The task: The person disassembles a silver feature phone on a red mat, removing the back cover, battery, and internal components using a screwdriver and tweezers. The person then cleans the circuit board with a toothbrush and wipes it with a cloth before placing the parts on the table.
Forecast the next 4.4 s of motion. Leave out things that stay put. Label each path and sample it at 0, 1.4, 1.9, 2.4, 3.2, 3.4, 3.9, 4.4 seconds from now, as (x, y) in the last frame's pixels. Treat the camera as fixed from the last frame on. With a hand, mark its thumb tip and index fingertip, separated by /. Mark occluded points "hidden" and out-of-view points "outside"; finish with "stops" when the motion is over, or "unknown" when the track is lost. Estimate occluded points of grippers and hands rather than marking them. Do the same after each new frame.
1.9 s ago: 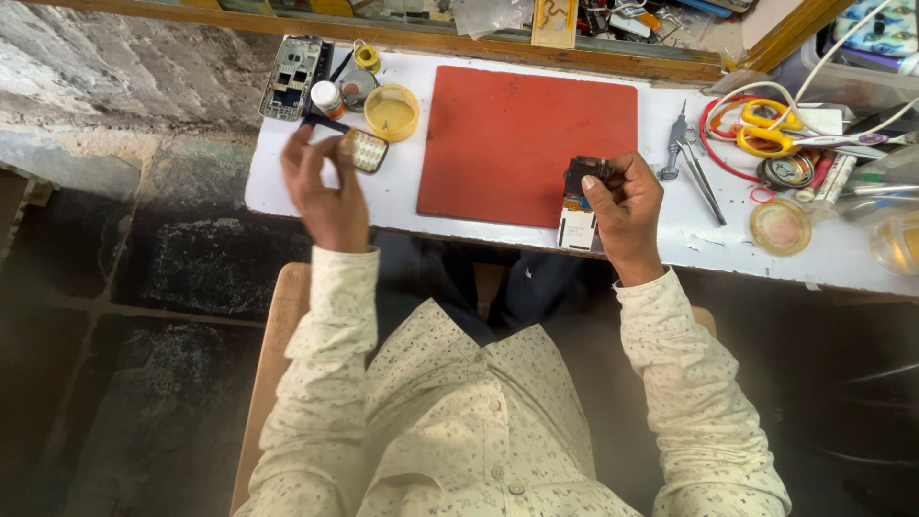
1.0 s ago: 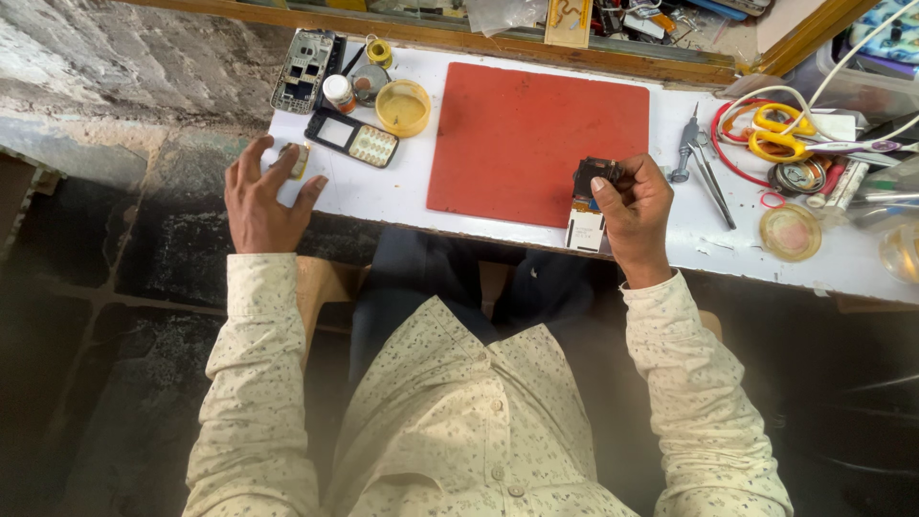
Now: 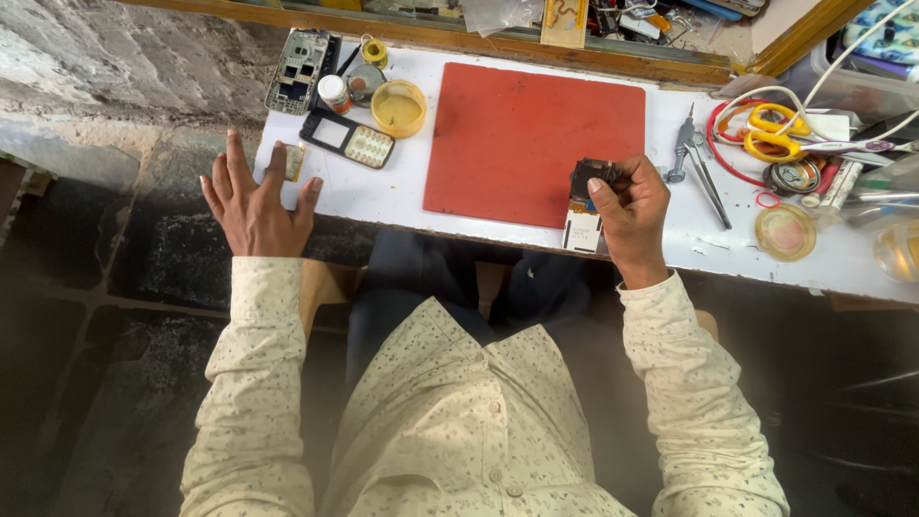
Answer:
blue and white phone circuit board: (584, 218) (580, 203) (574, 201) (570, 204) (575, 202) (579, 200) stops
black plastic speaker housing: (592, 177) (594, 163) (587, 158) (578, 154) (561, 128) (551, 124) (269, 112) (280, 138)
left hand: (319, 178)/(279, 152) (427, 186)/(419, 163) (570, 165)/(573, 160) (552, 148)/(555, 145) (542, 136)/(543, 133) (532, 135)/(533, 132) (263, 124)/(261, 120) (263, 140)/(259, 141)
right hand: (593, 180)/(606, 183) (595, 169)/(599, 165) (603, 163)/(591, 164) (588, 174)/(589, 153) (592, 172)/(604, 136) (597, 171)/(609, 134) stops

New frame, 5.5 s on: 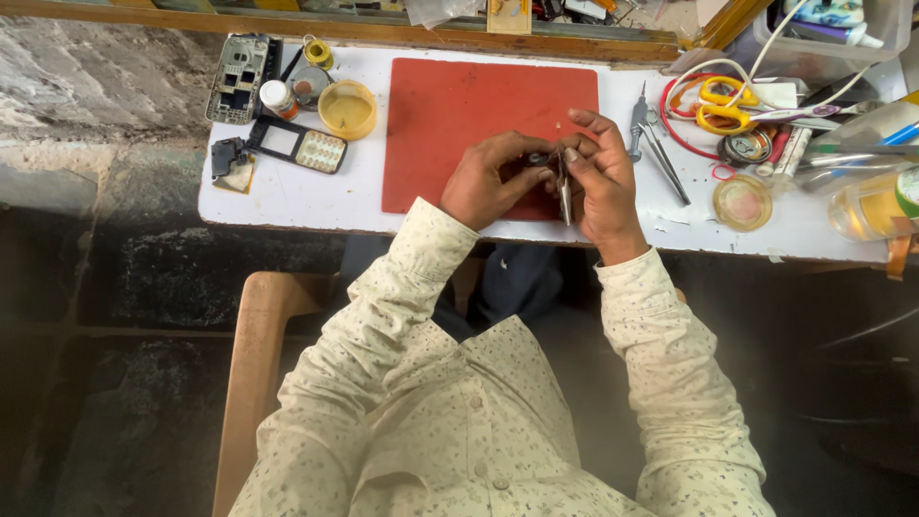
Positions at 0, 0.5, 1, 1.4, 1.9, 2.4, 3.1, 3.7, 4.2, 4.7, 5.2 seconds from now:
blue and white phone circuit board: (563, 187) (530, 163) (528, 157) (533, 156) (547, 144) (551, 143) (560, 150) (558, 163) (548, 176) (496, 149) (495, 152)
left hand: (545, 173)/(548, 149) (517, 131)/(514, 129) (506, 125)/(504, 116) (502, 123)/(500, 117) (503, 127)/(505, 114) (505, 127)/(507, 114) (508, 135)/(512, 135) (511, 155)/(507, 154) (530, 175)/(529, 172) (496, 155)/(477, 168) (488, 198)/(486, 170)
right hand: (570, 154)/(574, 120) (509, 203)/(540, 155) (532, 184)/(537, 146) (530, 187)/(537, 149) (545, 173)/(552, 160) (560, 158)/(572, 147) (577, 141)/(590, 133) (573, 144)/(572, 123) (560, 151)/(567, 123) (538, 167)/(543, 147) (509, 196)/(524, 169)

